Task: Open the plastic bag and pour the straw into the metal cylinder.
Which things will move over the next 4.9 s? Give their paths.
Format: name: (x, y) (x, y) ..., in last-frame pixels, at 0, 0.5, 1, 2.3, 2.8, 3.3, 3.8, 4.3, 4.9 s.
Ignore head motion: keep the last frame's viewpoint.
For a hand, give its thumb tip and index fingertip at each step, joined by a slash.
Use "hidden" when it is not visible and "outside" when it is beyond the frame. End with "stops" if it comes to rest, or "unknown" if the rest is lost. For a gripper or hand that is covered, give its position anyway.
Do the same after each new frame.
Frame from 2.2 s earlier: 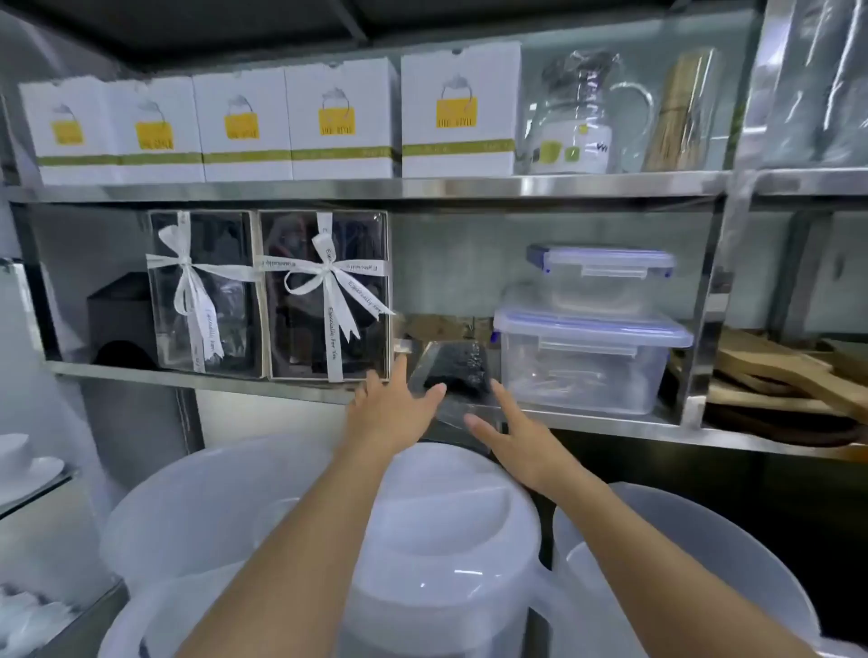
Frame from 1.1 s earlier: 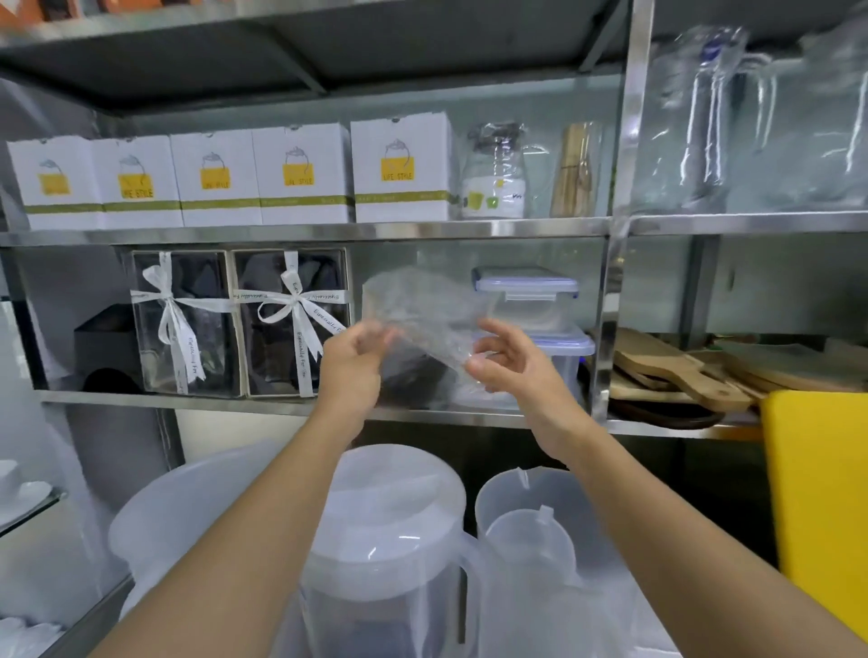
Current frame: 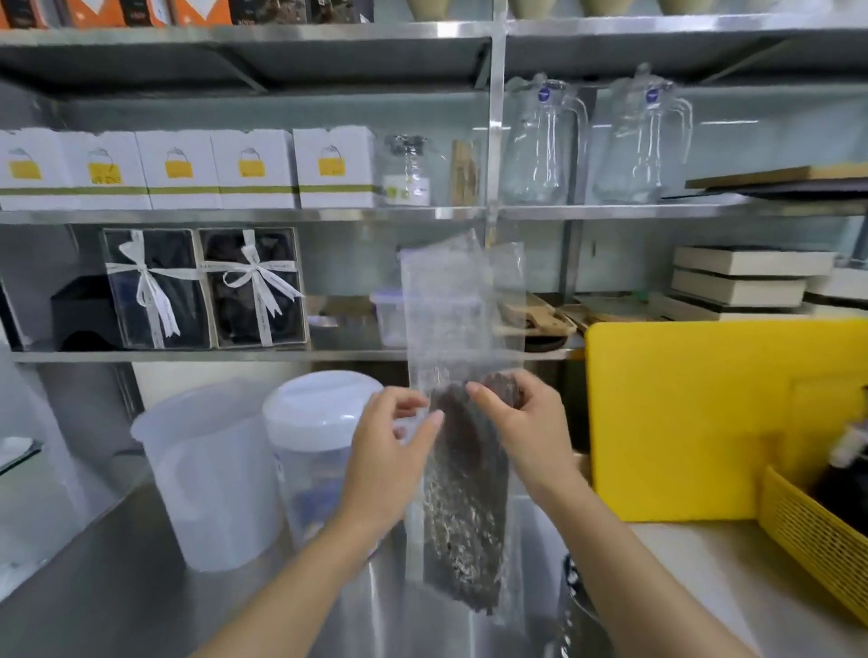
clear plastic bag: (464, 427) (508, 539) (559, 639) (497, 606) (584, 583) (589, 551) (541, 491) (667, 460) (779, 483)
large bundle of black straws: (468, 488) (522, 624) outside outside outside outside (590, 639) (648, 621) (800, 623)
left hand: (439, 411)/(433, 405) (506, 505)/(498, 515) (467, 498)/(477, 521) (567, 577)/(554, 442) (549, 468)/(533, 488) (521, 438)/(423, 327) (409, 439)/(404, 440) (501, 404)/(503, 410) (549, 441)/(552, 438)
right hand: (467, 384)/(479, 402) (473, 542)/(496, 519) (595, 535)/(609, 546) (564, 548)/(553, 562) (744, 454)/(726, 414) (687, 511)/(683, 507) (712, 498)/(706, 492) (755, 538)/(750, 513) outside

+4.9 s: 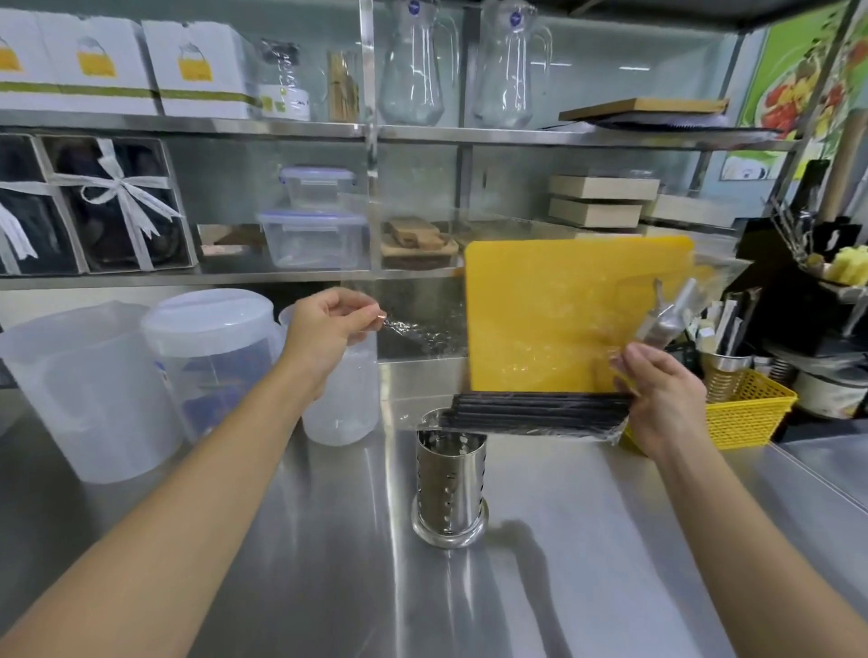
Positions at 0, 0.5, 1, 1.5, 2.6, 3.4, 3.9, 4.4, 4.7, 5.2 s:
clear plastic bag: (536, 326) (574, 317) (563, 330) (548, 329) (580, 340) (567, 344) (557, 337) (494, 325) (453, 331) (437, 329)
large bundle of black straws: (538, 414) (597, 412) (605, 409) (581, 391) (589, 381) (568, 395) (559, 386) (510, 362) (476, 369) (469, 375)
left hand: (377, 309)/(376, 305) (429, 324)/(431, 319) (427, 358)/(430, 352) (364, 372)/(359, 360) (496, 345)/(516, 284) (514, 322)/(504, 347) (502, 319)/(487, 343) (432, 340)/(430, 354) (409, 356)/(399, 374) (396, 358)/(397, 363)
right hand: (622, 350)/(629, 348) (684, 342)/(687, 340) (674, 328)/(680, 328) (645, 308)/(650, 306) (639, 300)/(639, 300) (622, 328)/(617, 336) (633, 334)/(624, 342) (558, 279)/(562, 287) (522, 264)/(526, 271) (527, 272)/(524, 277)

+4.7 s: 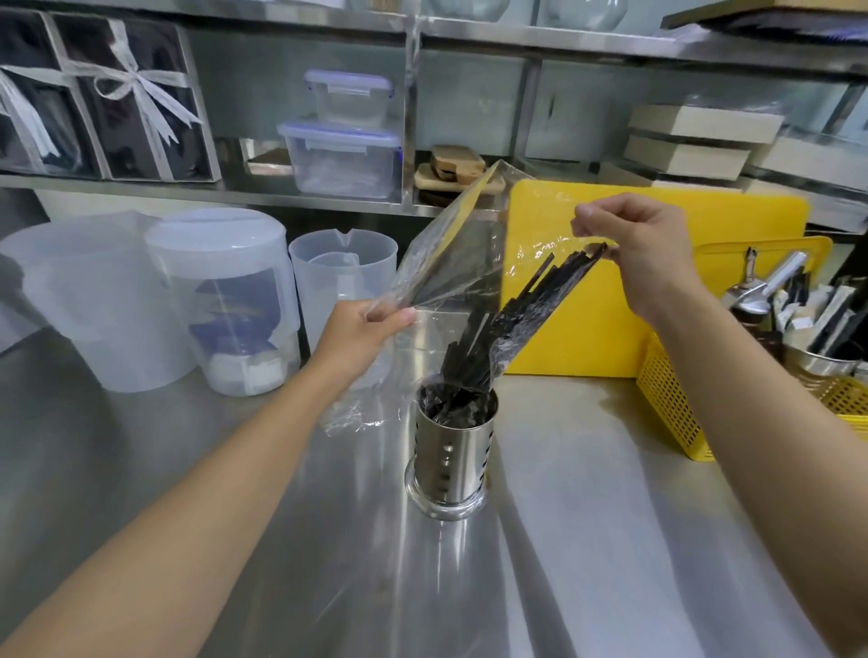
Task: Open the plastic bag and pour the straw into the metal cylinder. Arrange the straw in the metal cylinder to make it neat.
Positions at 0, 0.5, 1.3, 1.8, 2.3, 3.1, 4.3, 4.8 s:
clear plastic bag: (458, 285) (442, 279) (434, 241) (432, 204) (477, 155) (662, 553) (655, 561) (655, 561)
large bundle of black straws: (499, 332) (489, 338) (462, 391) (469, 400) (469, 400) (469, 400) (469, 400) (478, 395)
left hand: (415, 308)/(404, 327) (399, 309)/(400, 314) (368, 291)/(366, 292) (344, 247)/(348, 244) (375, 186)/(378, 187) (575, 504)/(573, 496) (547, 461)/(545, 452) (482, 376)/(489, 365)
right hand: (574, 206)/(577, 217) (578, 218)/(573, 224) (596, 164)/(590, 175) (600, 130)/(592, 148) (639, 130)/(645, 128) (745, 453)/(757, 438) (631, 428)/(630, 431) (493, 388)/(508, 380)

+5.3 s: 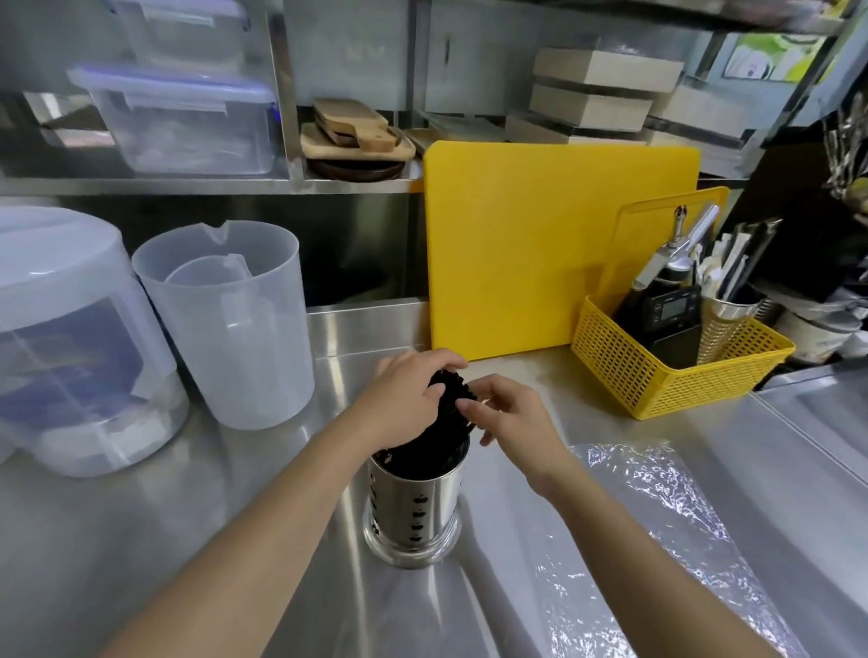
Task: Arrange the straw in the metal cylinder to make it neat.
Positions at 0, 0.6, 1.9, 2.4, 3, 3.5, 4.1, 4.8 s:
large bundle of black straws: (434, 427) (419, 426) (419, 426) (415, 422) (417, 421) (423, 430) stops
small bunch of black straws: hidden hidden hidden hidden (407, 378) (417, 362) (392, 317) (436, 321)
left hand: (440, 379)/(469, 358) (414, 384)/(413, 354) (420, 378)/(414, 371) (404, 375)/(400, 358) (411, 362)/(409, 362) (423, 340)/(418, 338) (377, 270)/(370, 254) (416, 325)/(442, 270)
right hand: (457, 404)/(456, 399) (424, 380)/(422, 373) (410, 370)/(411, 370) (409, 367)/(412, 369) (416, 362)/(417, 365) (413, 330)/(411, 327) (415, 342)/(404, 332) (443, 336)/(448, 356)

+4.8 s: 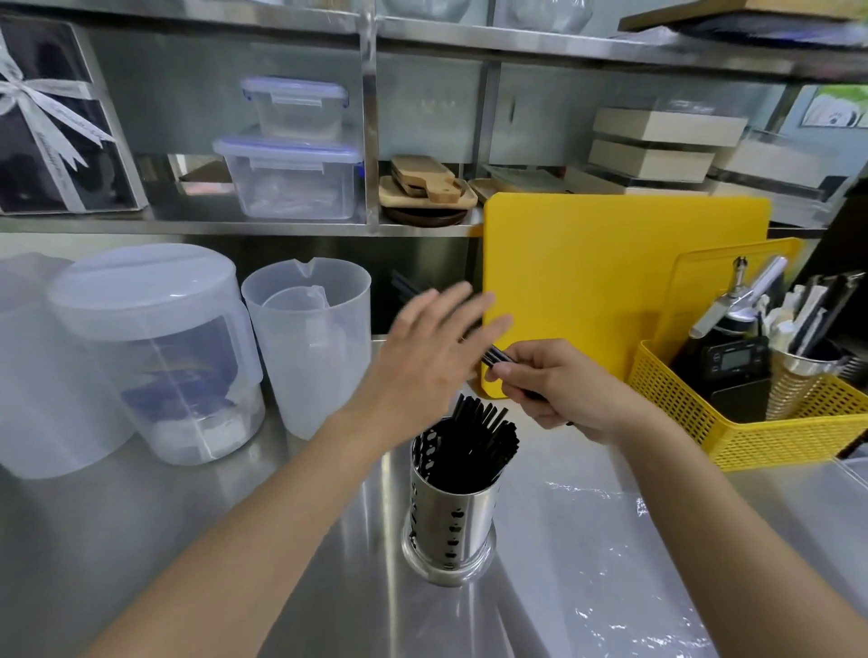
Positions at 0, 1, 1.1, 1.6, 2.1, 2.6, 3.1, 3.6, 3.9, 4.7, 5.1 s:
small bunch of black straws: (486, 353) (464, 438) (465, 442) hidden hidden hidden hidden hidden hidden hidden hidden
single black straw: hidden hidden hidden hidden hidden hidden hidden (457, 406) (452, 386) (448, 375) (465, 368)
left hand: (468, 355)/(493, 309) (487, 443)/(485, 440) (476, 461)/(477, 454) (452, 402)/(461, 396) (468, 406)/(470, 368) (469, 412)/(463, 376) (455, 405)/(447, 377) (465, 399)/(468, 377) (470, 369)/(478, 356) (459, 379)/(467, 357) (470, 382)/(469, 391)
right hand: (491, 366)/(494, 385) (467, 432)/(467, 425) (466, 429)/(466, 429) (493, 382)/(489, 384) (472, 397)/(464, 391) (459, 399)/(453, 401) (459, 398)/(455, 399) (457, 375)/(457, 374) (452, 353)/(452, 346) (478, 388)/(472, 384) (499, 346)/(493, 338)

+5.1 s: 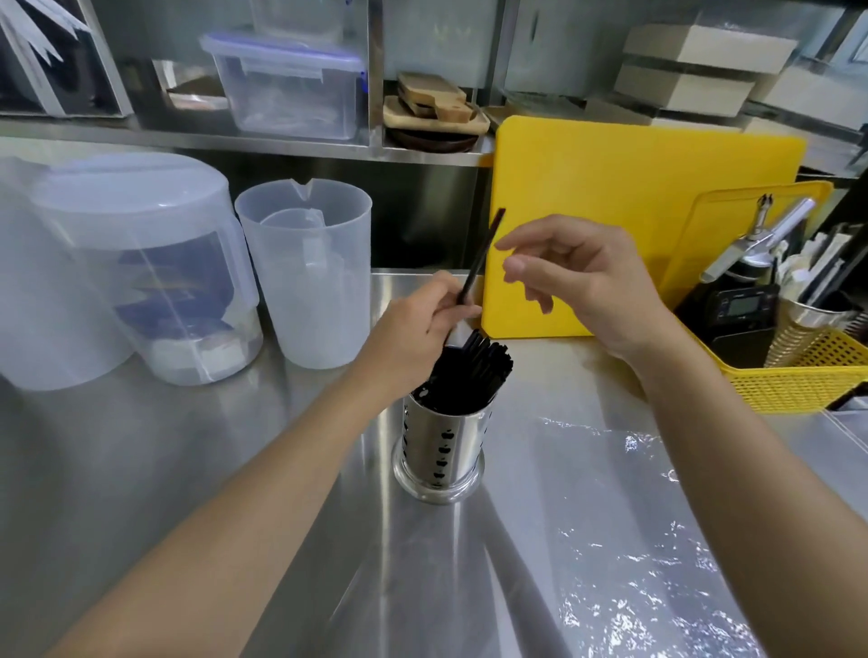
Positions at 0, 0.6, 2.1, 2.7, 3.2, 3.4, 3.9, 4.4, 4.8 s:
single black straw: hidden hidden hidden hidden hidden (496, 352) (429, 274) (540, 296) (485, 359)
left hand: (471, 302)/(469, 311) (467, 363)/(473, 352) (483, 362)/(484, 350) (480, 369)/(473, 341) (466, 347)/(477, 330) (490, 358)/(495, 326) (413, 250)/(415, 253) (417, 278)/(422, 303) (491, 379)/(491, 358)
right hand: (504, 257)/(498, 247) (490, 376)/(511, 383) (479, 363)/(486, 367) (479, 366)/(484, 369) (478, 357)/(481, 360) (487, 320)/(495, 330) (503, 327)/(485, 292) (576, 242)/(570, 271) (470, 345)/(486, 358)

